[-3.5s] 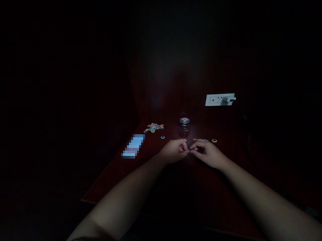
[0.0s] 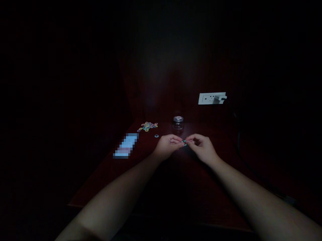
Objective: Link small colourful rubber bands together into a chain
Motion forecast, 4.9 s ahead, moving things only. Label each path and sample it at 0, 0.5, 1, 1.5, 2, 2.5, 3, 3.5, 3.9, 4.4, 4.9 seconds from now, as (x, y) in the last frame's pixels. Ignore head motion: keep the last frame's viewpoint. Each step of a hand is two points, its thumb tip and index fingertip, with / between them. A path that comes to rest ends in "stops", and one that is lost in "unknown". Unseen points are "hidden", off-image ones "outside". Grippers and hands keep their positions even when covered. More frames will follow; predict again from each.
left hand: (185, 145)/(182, 142) (186, 146)/(184, 142) (184, 143)/(183, 142) (184, 145)/(185, 144) (182, 143)/(182, 145) (179, 140)/(178, 141) (184, 144)/(184, 142) (186, 148)/(184, 143) (186, 148)/(185, 146) (185, 148)/(184, 146) (186, 141)/(183, 139)
right hand: (185, 141)/(186, 142) (185, 142)/(185, 143) (183, 145)/(183, 144) (184, 145)/(185, 147) (185, 146)/(186, 149) (188, 144)/(189, 147) (186, 146)/(187, 149) (186, 141)/(188, 143) (186, 142)/(188, 142) stops

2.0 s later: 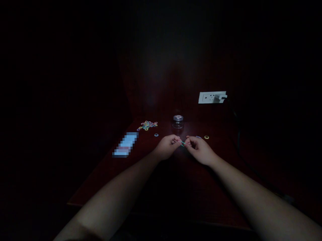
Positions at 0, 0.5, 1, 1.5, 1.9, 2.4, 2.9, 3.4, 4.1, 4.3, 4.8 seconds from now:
right hand: (185, 145)/(186, 148) (187, 143)/(189, 146) (186, 145)/(187, 148) (186, 140)/(188, 142) (186, 141)/(188, 141) (186, 140)/(189, 140) (185, 140)/(187, 140) (185, 140)/(187, 141) stops

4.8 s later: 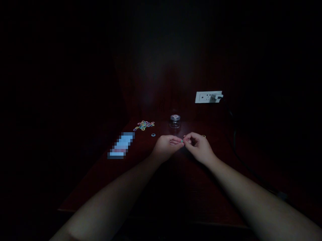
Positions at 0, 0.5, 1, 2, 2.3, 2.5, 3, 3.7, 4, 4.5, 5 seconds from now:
left hand: (184, 145)/(183, 142) (180, 141)/(180, 143) (177, 139)/(177, 141) (180, 141)/(180, 144) (178, 140)/(178, 142) (178, 140)/(178, 143) (179, 140)/(179, 142) (179, 140)/(179, 143) (180, 142)/(180, 144) stops
right hand: (184, 141)/(184, 143) (183, 142)/(182, 143) (184, 141)/(185, 144) (185, 139)/(186, 142) (184, 140)/(186, 143) (188, 136)/(190, 140) (187, 138)/(189, 142) (186, 138)/(188, 142) (187, 138)/(189, 142) (181, 147)/(182, 144) (182, 144)/(184, 145)

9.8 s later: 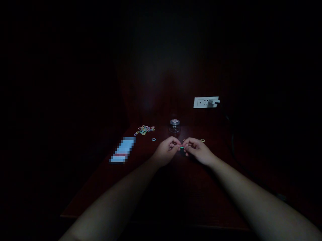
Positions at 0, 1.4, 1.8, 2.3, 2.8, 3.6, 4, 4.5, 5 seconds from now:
green rubber band: (182, 147) (183, 144) (183, 145) (183, 145) (183, 147) (182, 146) (188, 144) (186, 142) (184, 146)
left hand: (180, 146)/(180, 145) (182, 144)/(180, 142) (183, 146)/(182, 143) (184, 146)/(181, 145) (184, 147)/(182, 145) (185, 150)/(183, 149) (187, 152)/(184, 153) (185, 152)/(183, 152) (184, 148)/(183, 148)
right hand: (183, 147)/(183, 147) (184, 145)/(183, 146) (185, 143)/(184, 146) (184, 145)/(183, 148) (184, 146)/(183, 148) (185, 144)/(186, 146) (190, 139)/(192, 141) (188, 139)/(190, 143) (185, 142)/(186, 146)

